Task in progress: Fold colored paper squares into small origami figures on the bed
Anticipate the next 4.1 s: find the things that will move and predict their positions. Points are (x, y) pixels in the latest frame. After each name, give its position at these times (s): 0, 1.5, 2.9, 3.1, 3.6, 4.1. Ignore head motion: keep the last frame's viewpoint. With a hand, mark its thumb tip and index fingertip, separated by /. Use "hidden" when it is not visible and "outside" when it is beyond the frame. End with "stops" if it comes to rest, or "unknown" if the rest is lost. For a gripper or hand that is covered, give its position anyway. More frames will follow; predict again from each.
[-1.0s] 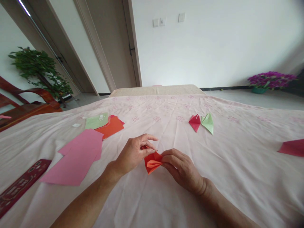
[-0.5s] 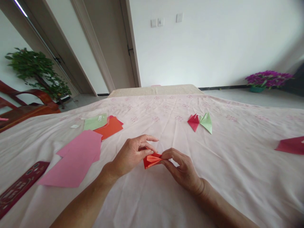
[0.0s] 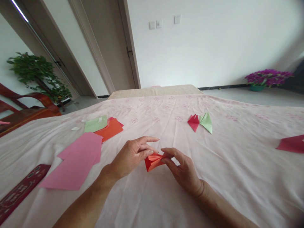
folded orange-red origami paper: (153, 162) (156, 160) (151, 160) (154, 156) (152, 147) (151, 161)
left hand: (154, 151)/(158, 141) (158, 154)/(157, 154) (152, 147)/(148, 148) (151, 142)/(149, 132) (161, 162)/(162, 151) (157, 168)/(162, 158)
right hand: (164, 158)/(162, 153) (164, 158)/(161, 158) (159, 160)/(159, 161) (164, 155)/(163, 161) (163, 161)/(160, 161) (166, 167)/(168, 152)

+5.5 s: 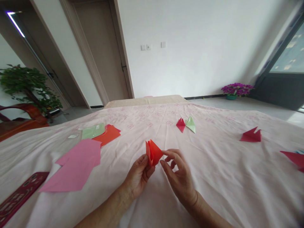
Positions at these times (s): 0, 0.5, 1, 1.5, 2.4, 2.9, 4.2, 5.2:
folded orange-red origami paper: (153, 153) (156, 156) (156, 155) (154, 152) (157, 156) (157, 155) (161, 162) (157, 156)
left hand: (150, 157)/(151, 156) (152, 159)/(151, 151) (153, 159)/(152, 156) (150, 157)/(148, 150) (155, 160)/(154, 159) (152, 156)/(151, 157) (155, 159)/(155, 160) (154, 156)/(155, 157)
right hand: (164, 160)/(162, 152) (159, 162)/(159, 158) (164, 155)/(161, 158) (163, 160)/(161, 153) (165, 155)/(162, 154) (170, 156)/(162, 148) (177, 161)/(163, 157) (163, 157)/(162, 158)

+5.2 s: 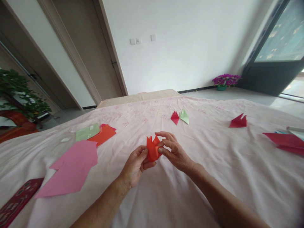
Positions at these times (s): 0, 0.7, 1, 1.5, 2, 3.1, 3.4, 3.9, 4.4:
left hand: (149, 149)/(150, 150) (147, 147)/(149, 147) (146, 148)/(148, 148) (149, 150)/(148, 151) (152, 151)/(147, 144) (150, 148)/(152, 144) (150, 149)/(153, 145) (154, 153)/(156, 148) (151, 152)/(155, 149)
right hand: (159, 149)/(157, 150) (156, 152)/(154, 144) (157, 153)/(155, 148) (156, 153)/(155, 152) (158, 149)/(155, 153) (158, 146)/(154, 151) (157, 148)/(154, 152) (156, 151)/(159, 154) (156, 152)/(157, 155)

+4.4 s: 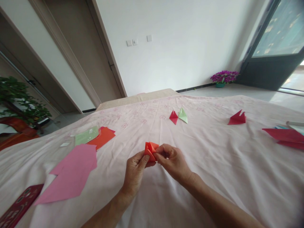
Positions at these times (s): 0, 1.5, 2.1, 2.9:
left hand: (149, 153)/(153, 150) (156, 157)/(159, 154) (152, 154)/(156, 152) (148, 152)/(151, 150)
right hand: (154, 153)/(155, 157) (157, 151)/(159, 155) (155, 152)/(152, 149) (153, 156)/(151, 157)

